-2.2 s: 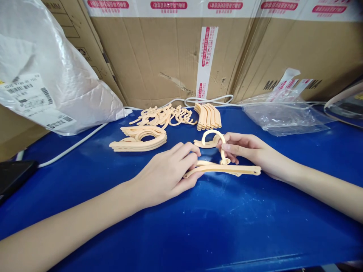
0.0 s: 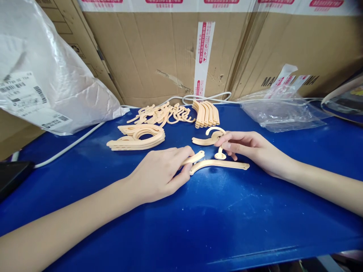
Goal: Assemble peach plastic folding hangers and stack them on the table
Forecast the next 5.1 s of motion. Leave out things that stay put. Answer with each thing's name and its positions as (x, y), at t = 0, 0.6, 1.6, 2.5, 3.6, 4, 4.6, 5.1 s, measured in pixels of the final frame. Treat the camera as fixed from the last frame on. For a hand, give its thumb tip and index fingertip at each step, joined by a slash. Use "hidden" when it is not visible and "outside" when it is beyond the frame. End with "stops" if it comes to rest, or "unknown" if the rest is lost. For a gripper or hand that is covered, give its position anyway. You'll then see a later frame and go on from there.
peach plastic hanger hook: (222, 136) (224, 134) (222, 136) (225, 137) (224, 137) (225, 137) (228, 135) (230, 133)
peach curved hanger arm: (193, 158) (197, 158) (197, 161) stops
left hand: (190, 165)/(192, 165) (194, 167)/(200, 158) (193, 167)/(206, 156) (194, 168)/(207, 156) (189, 164)/(204, 157) stops
right hand: (221, 146)/(215, 147) (221, 148)/(215, 143) (220, 150)/(215, 149) (222, 155)/(218, 150) (220, 156)/(216, 153) (221, 155)/(216, 154) stops

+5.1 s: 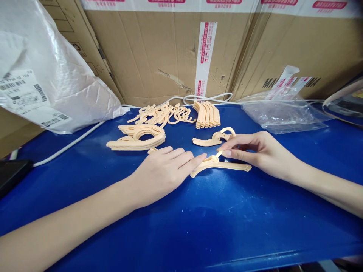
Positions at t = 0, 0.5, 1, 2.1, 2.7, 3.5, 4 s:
peach plastic hanger hook: (232, 134) (234, 134) (237, 133) (237, 137) (236, 135) (203, 138) (192, 133)
peach curved hanger arm: (200, 162) (199, 163) (200, 161) (200, 162) (198, 164) (180, 183) (164, 186)
peach curved hanger arm: (221, 165) (221, 165) (221, 165) (221, 165) (221, 165) (218, 167) (215, 161)
left hand: (188, 163)/(204, 156) (187, 163)/(202, 156) (188, 163)/(203, 155) (188, 162)/(203, 156) (193, 165)/(203, 158) (202, 173)/(206, 166) (194, 159)/(195, 158)
right hand: (221, 155)/(218, 155) (222, 153)/(219, 155) (224, 152)/(219, 153) (224, 156)/(215, 158) (222, 157)/(214, 160) (219, 173)/(214, 168) (224, 162)/(213, 162)

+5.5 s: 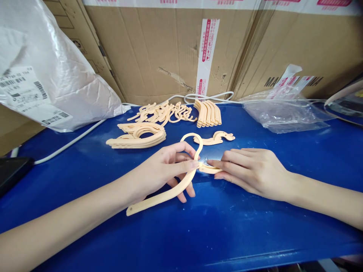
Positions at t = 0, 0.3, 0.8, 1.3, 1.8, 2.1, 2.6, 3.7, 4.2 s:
peach plastic hanger hook: (199, 141) (199, 140) (203, 140) (203, 139) (204, 140) (203, 141) (205, 143) (210, 139) (219, 134)
peach curved hanger arm: (164, 196) (165, 195) (166, 188) (169, 182) (170, 182) (170, 181) (174, 183) (200, 183) (219, 165)
peach curved hanger arm: (212, 170) (212, 171) (212, 171) (210, 168) (209, 167) (209, 167) (219, 149) (217, 132) (220, 125)
left hand: (204, 161)/(198, 163) (203, 162)/(198, 163) (204, 163)/(197, 166) (201, 162)/(197, 163) (202, 163)/(198, 163) (202, 164)/(197, 164) (203, 167)/(198, 167) (201, 188)/(205, 177) (199, 169)/(204, 164)
right hand: (218, 176)/(215, 167) (218, 178)/(213, 168) (219, 178)/(218, 172) (216, 174)/(209, 174) (215, 174)/(209, 176) (215, 173)/(207, 172) (222, 164)/(214, 158) (224, 154)/(223, 158) (230, 138)/(220, 138)

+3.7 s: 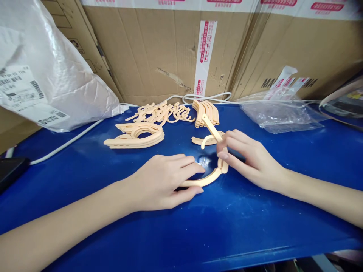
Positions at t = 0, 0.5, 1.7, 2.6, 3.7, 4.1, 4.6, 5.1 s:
peach plastic hanger hook: (208, 139) (216, 134) (217, 141) (222, 139) (218, 141) (222, 137) stops
peach curved hanger arm: (197, 182) (216, 164) (223, 165) (213, 169) (209, 165) stops
peach curved hanger arm: (214, 132) (218, 126) (214, 134) (228, 132) (223, 132) (228, 126) stops
peach notched hanger extension piece: (217, 136) (217, 136) (197, 150) (190, 144) (190, 155) (193, 157) (193, 157) (193, 162)
peach notched hanger extension piece: (201, 141) (201, 141) (196, 155) (189, 157) stops
left hand: (199, 187)/(202, 176) (197, 169)/(202, 164) (195, 166)/(200, 150) (181, 146)/(186, 148) (192, 159)/(185, 167) (190, 163)/(190, 167) (190, 161)/(188, 169) (201, 168)/(187, 169)
right hand: (221, 154)/(220, 158) (227, 138)/(217, 138) (227, 136)/(220, 143) (216, 174)/(217, 168) (215, 170)/(208, 160) (216, 166)/(208, 155) stops

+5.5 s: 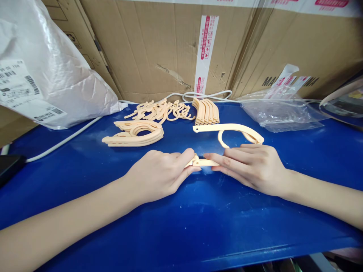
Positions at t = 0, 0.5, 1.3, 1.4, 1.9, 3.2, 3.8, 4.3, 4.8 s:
peach plastic hanger hook: (220, 137) (220, 138) (214, 142) (213, 144) (212, 147) (212, 145) (212, 145) (212, 144) (212, 141)
peach curved hanger arm: (229, 127) (228, 128) (221, 135) (220, 137) (218, 141) (219, 137) (219, 137) (218, 137) (218, 133)
peach notched hanger extension piece: (192, 161) (193, 162) (190, 157) (191, 157) (191, 165) (188, 168) (188, 169) (187, 170) hidden
left hand: (199, 168)/(187, 166) (195, 166)/(183, 167) (194, 168)/(178, 169) (193, 168)/(179, 168) (196, 168)/(183, 164) (196, 168)/(177, 172) (196, 169)/(176, 172) (196, 170)/(178, 171) (195, 170)/(190, 165)
right hand: (217, 166)/(209, 155) (217, 167)/(209, 156) (215, 171)/(204, 162) (215, 171)/(204, 163) (215, 173)/(202, 166) (215, 173)/(200, 163) (214, 173)/(200, 165) (214, 173)/(200, 163) (214, 173)/(205, 163)

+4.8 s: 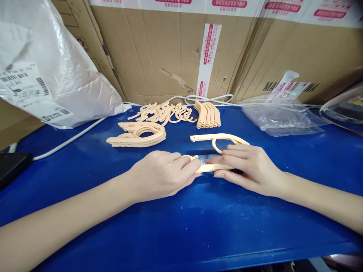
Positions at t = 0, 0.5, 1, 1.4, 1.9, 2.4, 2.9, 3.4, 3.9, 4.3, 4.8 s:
peach plastic hanger hook: (214, 144) (211, 143) (212, 147) (210, 146) (208, 142) (209, 141) (211, 139) (211, 140) (209, 142) (209, 142) (206, 150)
peach curved hanger arm: (213, 168) (213, 165) (218, 168) (218, 185) (209, 191) (209, 196) (208, 193) (206, 184) (210, 180) (212, 180) (211, 177)
peach curved hanger arm: (220, 136) (216, 138) (213, 139) (211, 137) (211, 134) (213, 133) (215, 133) (216, 133) (213, 135) (213, 135) (209, 143)
peach notched hanger extension piece: hidden hidden hidden hidden (189, 178) (199, 172) (205, 172) (207, 169) (207, 168) (212, 176) (206, 174)
left hand: (198, 171)/(193, 166) (197, 170)/(192, 165) (197, 173)/(191, 167) (195, 193)/(192, 188) (192, 171)/(201, 170) (196, 177)/(210, 177) (199, 181)/(206, 181) (200, 194)/(208, 179) (197, 180)/(207, 178) (196, 182)/(206, 180) (196, 173)/(204, 170)
right hand: (216, 174)/(207, 165) (223, 160)/(213, 157) (222, 147)/(216, 149) (222, 150)/(211, 148) (218, 153)/(208, 146) (217, 153)/(210, 146) (217, 152)/(211, 145) (218, 152)/(212, 144) (218, 156)/(210, 147) (216, 156)/(209, 147) (216, 166)/(206, 153)

